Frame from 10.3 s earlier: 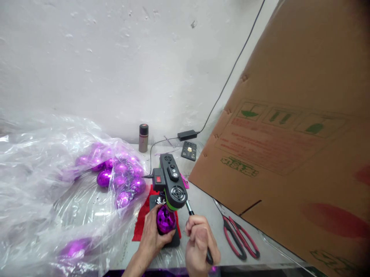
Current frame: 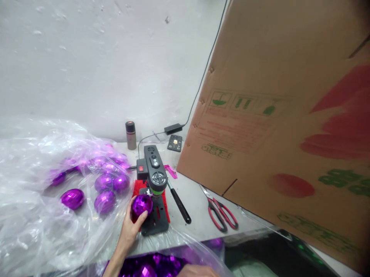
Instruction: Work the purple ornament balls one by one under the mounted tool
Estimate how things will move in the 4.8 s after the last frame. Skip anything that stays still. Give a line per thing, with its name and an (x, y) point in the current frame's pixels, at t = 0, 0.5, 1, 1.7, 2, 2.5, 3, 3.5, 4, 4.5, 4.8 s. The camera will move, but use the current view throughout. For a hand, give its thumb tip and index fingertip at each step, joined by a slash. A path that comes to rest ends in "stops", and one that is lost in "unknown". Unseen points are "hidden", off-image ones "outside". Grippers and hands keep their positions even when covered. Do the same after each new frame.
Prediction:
purple faceted ornament ball: (142, 206) (150, 208) (154, 209) (157, 210) (157, 211) (157, 210) (157, 208) (157, 208) (158, 209) hidden hidden
black drill press lever: (179, 203) (179, 203) (179, 203) (183, 215) (184, 216) (184, 216) (185, 215) (184, 215) (186, 210) stops
left hand: (145, 208)/(137, 197) (155, 214)/(146, 197) (159, 217)/(149, 196) (161, 219)/(152, 198) (160, 220)/(152, 198) (160, 219)/(152, 197) (161, 218)/(152, 197) (161, 217)/(153, 197) (160, 217)/(151, 196) (105, 228)/(107, 211) (82, 192)/(71, 192)

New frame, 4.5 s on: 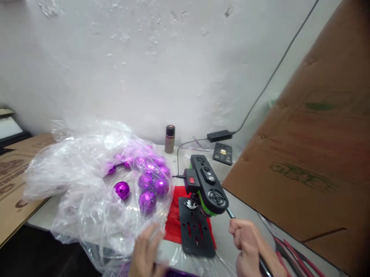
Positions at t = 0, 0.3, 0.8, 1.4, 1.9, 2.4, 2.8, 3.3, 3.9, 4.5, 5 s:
purple faceted ornament ball: (121, 190) (124, 188) (147, 203) (189, 221) (198, 230) (197, 227) (198, 228) (198, 227) (199, 227) (195, 228) hidden
black drill press lever: (250, 248) (251, 248) (256, 241) (254, 244) (255, 245) (252, 252) (248, 256) (248, 257) (247, 256) (256, 240) (249, 247)
left hand: (149, 229)/(151, 213) (128, 186)/(119, 183) (142, 196)/(146, 194) (196, 229)/(180, 206) (202, 239)/(189, 213) (203, 238)/(189, 210) (203, 238)/(190, 210) (202, 238)/(191, 210) (202, 238)/(192, 210) (199, 241)/(186, 211) (134, 192)/(138, 185)
right hand: (240, 227)/(236, 247) (239, 228)/(238, 252) (244, 219)/(240, 244) (245, 220)/(241, 242) (245, 221)/(241, 244) (244, 229)/(235, 245) (244, 236)/(232, 253) (244, 237)/(233, 255) (244, 241)/(230, 256) (250, 218)/(244, 246) (242, 228)/(236, 253)

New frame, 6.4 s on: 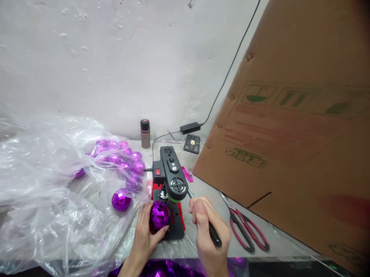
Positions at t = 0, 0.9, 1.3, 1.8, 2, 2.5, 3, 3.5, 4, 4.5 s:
purple faceted ornament ball: (160, 215) (170, 213) (170, 213) (171, 214) (171, 214) (171, 214) (171, 213) (172, 213) hidden hidden
black drill press lever: (206, 222) (207, 219) (203, 228) (203, 229) (203, 229) (201, 230) (200, 229) (199, 232) (203, 226) (202, 226)
left hand: (162, 221)/(153, 203) (175, 221)/(164, 198) (175, 222)/(164, 200) (175, 223)/(165, 200) (175, 223)/(164, 200) (174, 223)/(165, 199) (174, 223)/(166, 200) (175, 221)/(167, 199) (140, 256)/(140, 237) (134, 208)/(129, 189)
right hand: (197, 203)/(191, 221) (197, 199)/(192, 221) (199, 212)/(190, 230) (199, 215)/(191, 232) (197, 215)/(190, 231) (198, 218)/(189, 233) (200, 217)/(188, 231) (198, 218)/(189, 233) (199, 207)/(191, 228) (198, 208)/(191, 231)

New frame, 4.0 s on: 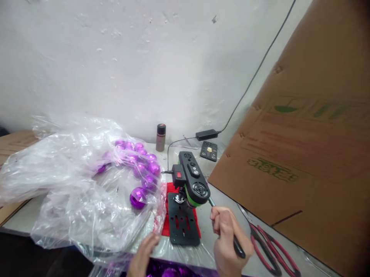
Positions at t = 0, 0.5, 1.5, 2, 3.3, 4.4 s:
purple faceted ornament ball: (138, 198) (144, 198) (169, 215) (180, 218) (184, 219) (185, 219)
black drill press lever: (228, 231) (227, 231) (232, 226) (232, 225) (227, 237) (215, 238)
left hand: (155, 255)/(155, 237) (149, 207)/(145, 189) (174, 215)/(166, 206) (183, 228)/(172, 204) (188, 229)/(178, 204) (189, 228)/(179, 203)
right hand: (224, 212)/(214, 232) (224, 213)/(215, 235) (222, 206)/(220, 228) (221, 206)/(220, 227) (223, 220)/(211, 236) (219, 228)/(206, 241)

